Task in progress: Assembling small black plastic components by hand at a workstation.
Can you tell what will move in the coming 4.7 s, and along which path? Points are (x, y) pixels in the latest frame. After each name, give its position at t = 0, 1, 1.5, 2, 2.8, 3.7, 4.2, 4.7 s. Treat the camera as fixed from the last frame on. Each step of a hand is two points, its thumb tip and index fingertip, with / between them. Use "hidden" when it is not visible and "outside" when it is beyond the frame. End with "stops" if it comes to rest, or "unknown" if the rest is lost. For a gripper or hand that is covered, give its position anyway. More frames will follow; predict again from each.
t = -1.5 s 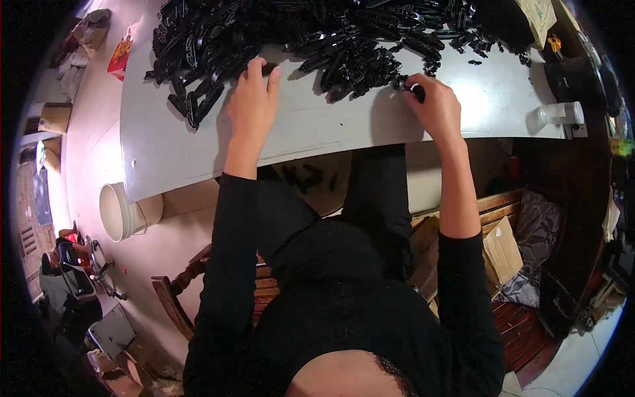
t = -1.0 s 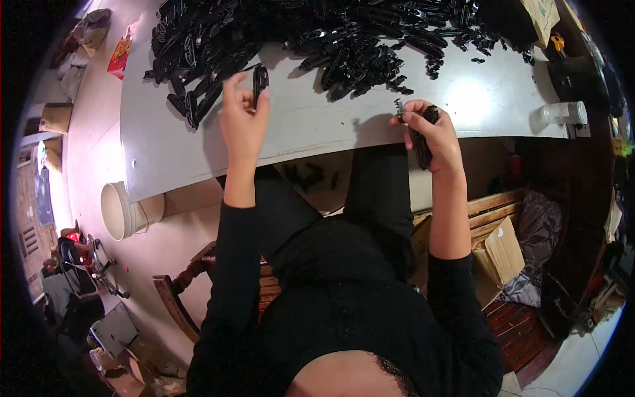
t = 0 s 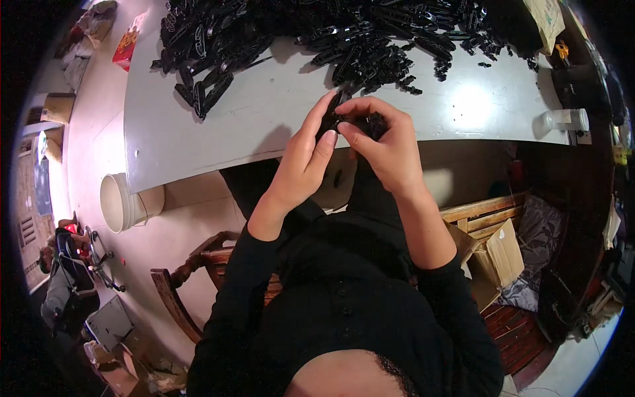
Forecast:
bunch of black hair clips: (374, 129) (361, 169) (331, 180) hidden hidden hidden hidden hidden
black hair clip: (334, 111) (334, 143) hidden hidden hidden hidden hidden hidden
black hair clip: (217, 91) (217, 91) (217, 91) (228, 99) (323, 118) (413, 109) (419, 100) (370, 147)
black hair clip: hidden hidden hidden hidden (196, 89) (192, 103) (190, 110) (257, 129)
small black plastic insert: hidden hidden (411, 91) (411, 100) (337, 134) hidden hidden hidden
small black plastic insert: hidden hidden hidden hidden hidden hidden (403, 92) (350, 127)
left hand: (335, 132)/(330, 93) (332, 159)/(323, 118) (276, 136)/(267, 103) (238, 100)/(223, 100) (316, 131)/(310, 98) (225, 95)/(212, 77) (199, 110)/(187, 106) (247, 121)/(260, 107)
right hand: (343, 125)/(342, 114) (332, 143)/(336, 147) (334, 175)/(332, 162) (408, 106)/(414, 103) (338, 137)/(339, 139) (407, 100)/(405, 88) (407, 97)/(412, 95) (351, 129)/(353, 127)

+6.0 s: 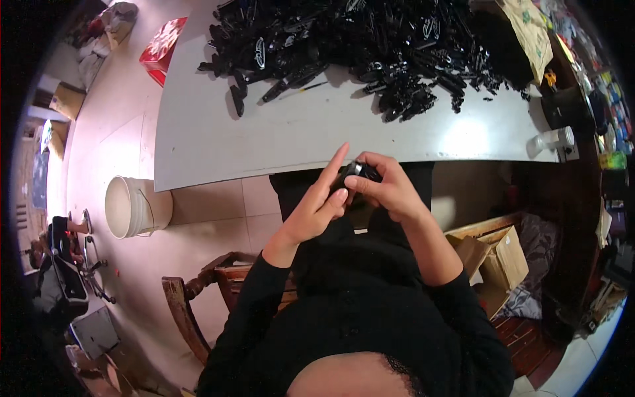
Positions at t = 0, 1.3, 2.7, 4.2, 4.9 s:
left hand: (348, 191)/(345, 148) (376, 144)/(378, 132) (366, 126)/(365, 101) (379, 140)/(374, 117) (381, 162)/(379, 134)
right hand: (350, 178)/(355, 172) (515, 120)/(510, 119) (463, 100)/(469, 92) (399, 149)/(399, 150) (390, 162)/(400, 141)

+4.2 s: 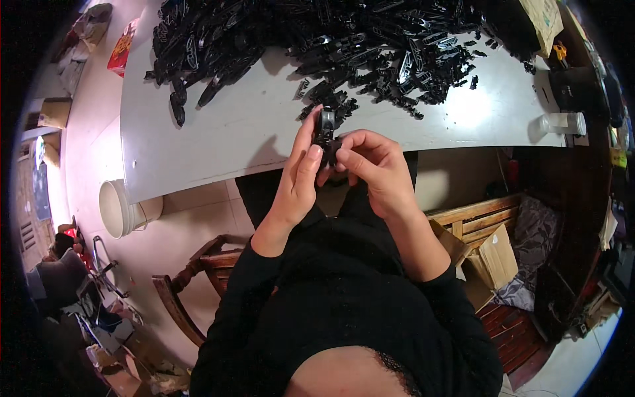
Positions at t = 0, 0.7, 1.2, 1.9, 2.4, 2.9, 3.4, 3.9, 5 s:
cardboard box: (480, 262) (480, 262) (480, 262) (473, 259) (512, 239) (509, 247) stops
black cable: hidden (470, 310) (470, 310) (440, 315) (480, 310) (488, 332) (501, 378) (481, 252) (481, 252)
black hair clip: (326, 132) (329, 146) (374, 187) (346, 166) (343, 170) (337, 160) (328, 167) (334, 166) (299, 176)
left hand: (313, 143)/(315, 109) (320, 167)/(322, 129) (367, 195)/(373, 152) (345, 176)/(350, 137) (344, 180)/(341, 142) (335, 170)/(337, 132) (330, 177)/(331, 141) (332, 176)/(336, 141) (301, 188)/(294, 153)
right hand: (340, 151)/(343, 151) (329, 168)/(345, 139) (427, 204)/(444, 172) (494, 284)/(501, 284) (533, 253)/(533, 259) (558, 314)/(562, 303) (526, 292)/(511, 301) (459, 293)/(458, 299) (358, 189)/(350, 181)

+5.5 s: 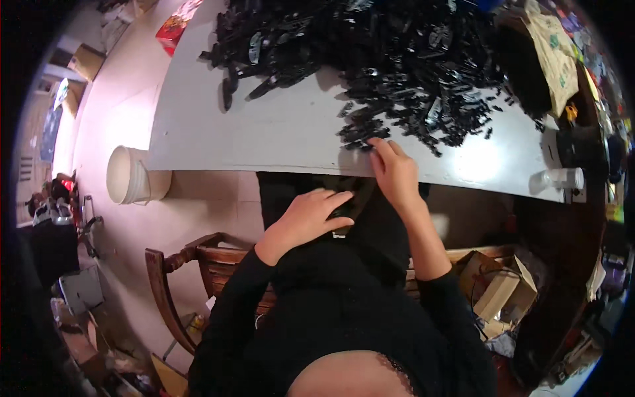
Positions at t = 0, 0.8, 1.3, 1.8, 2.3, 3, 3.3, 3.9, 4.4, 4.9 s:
black hair clip: hidden (292, 131) (342, 154) (338, 162) (355, 178) (374, 155) (377, 155) (368, 160) (365, 163) (384, 185)
black hair clip: (227, 94) (227, 94) (227, 94) (227, 94) (227, 94) (252, 122) (311, 144) (321, 148) (336, 151) (386, 184)
small black plastic insert: (367, 147) (355, 162) (339, 170) hidden hidden hidden hidden hidden hidden hidden
left hand: (347, 215)/(348, 188) (291, 132)/(292, 130) (336, 178)/(338, 138) (340, 180)/(329, 138) (344, 194)/(350, 157) (254, 126)/(249, 115) (311, 151)/(312, 140) (316, 153)/(322, 138) (332, 174)/(330, 134) (276, 115)/(276, 91)
right hand: (374, 154)/(375, 144) (360, 163)/(360, 168) (342, 176)/(342, 169) (344, 179)/(345, 179) (351, 177)/(357, 182) (367, 153)/(367, 146) (365, 148)/(366, 143) (350, 157)/(356, 157) (342, 160)/(346, 154) (388, 159)/(380, 170)

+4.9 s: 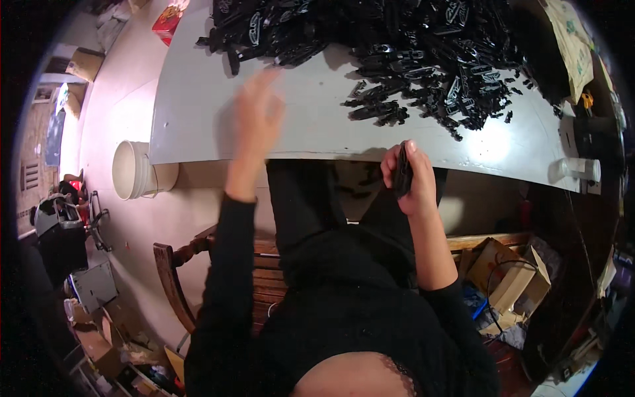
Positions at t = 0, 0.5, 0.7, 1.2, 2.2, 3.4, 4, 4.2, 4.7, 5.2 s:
cardboard box: (506, 281) (506, 281) (506, 281) (506, 281) (506, 281) (505, 285) (449, 359) (425, 347) (433, 351) hidden
black hair clip: (402, 171) (396, 128) (427, 129) (417, 146) (381, 165) hidden hidden hidden hidden hidden
black hair clip: (233, 61) (237, 94) (254, 105) (333, 123) (380, 169) hidden hidden hidden hidden hidden
left hand: (280, 98)/(279, 72) (240, 95)/(228, 82) (255, 108)/(247, 96) (329, 130)/(333, 113) (357, 180)/(359, 140) (337, 186)/(352, 168) (368, 191)/(385, 185) (359, 194)/(375, 187) (346, 196)/(358, 186) (349, 150)/(355, 136)
right hand: (406, 143)/(397, 154) (392, 122)/(393, 116) (414, 121)/(414, 116) (398, 128)/(399, 133) (356, 167)/(367, 173) (535, 275)/(533, 272) (452, 381)/(450, 381) (425, 359)/(420, 360) (507, 271)/(513, 272) (425, 103)/(432, 104)

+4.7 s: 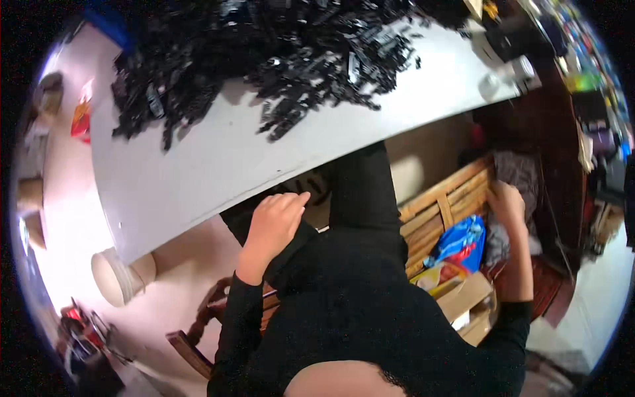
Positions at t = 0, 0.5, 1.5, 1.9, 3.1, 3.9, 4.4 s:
black hair clip: hidden hidden (270, 147) (288, 145) (383, 120) (338, 146) (339, 148)
black hair clip: hidden hidden hidden hidden (247, 116) (304, 136) (317, 146)
small black plastic insert: hidden hidden hidden hidden (357, 114) (313, 147) hidden
left hand: (301, 210)/(307, 195) (281, 169)/(280, 154) (287, 151)/(270, 130) (299, 164)/(276, 129) (239, 114)/(245, 104) (310, 150)/(293, 119) (317, 161)/(303, 129)
right hand: (486, 197)/(492, 195) (331, 91)/(338, 88) (312, 114)/(317, 111) (297, 148)/(300, 150) (361, 118)/(364, 115) (314, 149)/(316, 149) (316, 146)/(321, 148)

